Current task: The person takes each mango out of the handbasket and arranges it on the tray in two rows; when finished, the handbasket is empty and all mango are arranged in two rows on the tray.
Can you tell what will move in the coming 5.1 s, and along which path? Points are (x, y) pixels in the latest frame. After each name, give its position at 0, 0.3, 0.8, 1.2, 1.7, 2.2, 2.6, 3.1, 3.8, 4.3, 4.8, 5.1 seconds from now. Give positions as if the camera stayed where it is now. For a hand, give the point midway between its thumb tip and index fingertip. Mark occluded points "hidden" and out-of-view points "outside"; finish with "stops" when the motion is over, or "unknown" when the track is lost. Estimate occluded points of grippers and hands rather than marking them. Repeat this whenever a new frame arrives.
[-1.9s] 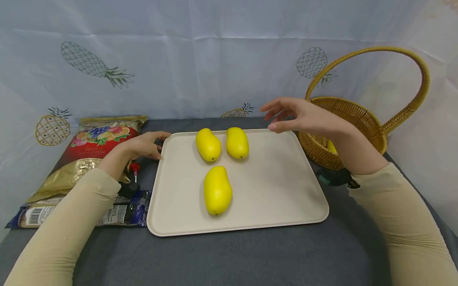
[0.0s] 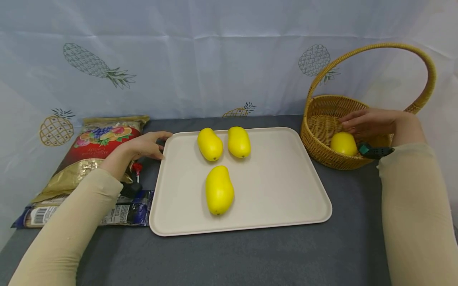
yellow mango: (344, 145) (344, 145) (343, 144) (344, 142) (342, 139) (337, 115) (315, 118) (286, 137) (264, 161) (257, 177) (252, 185) (250, 188)
right hand: (344, 123) (345, 129) (346, 135) (346, 133) (344, 129) (342, 104) (319, 107) (286, 127) (261, 151) (251, 168) (245, 175) (243, 177)

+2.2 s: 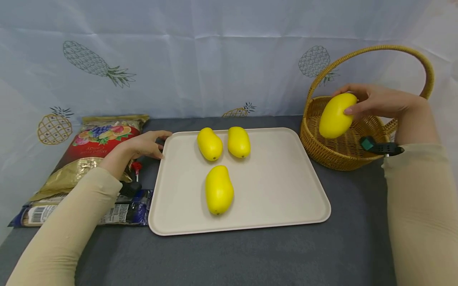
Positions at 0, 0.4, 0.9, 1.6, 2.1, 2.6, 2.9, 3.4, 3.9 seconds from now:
yellow mango: (337, 116) (316, 119) (287, 137) (265, 160) (257, 177) (253, 185) (251, 187) stops
right hand: (341, 105) (319, 108) (287, 127) (262, 151) (251, 168) (245, 175) (243, 177) (242, 176) (244, 173)

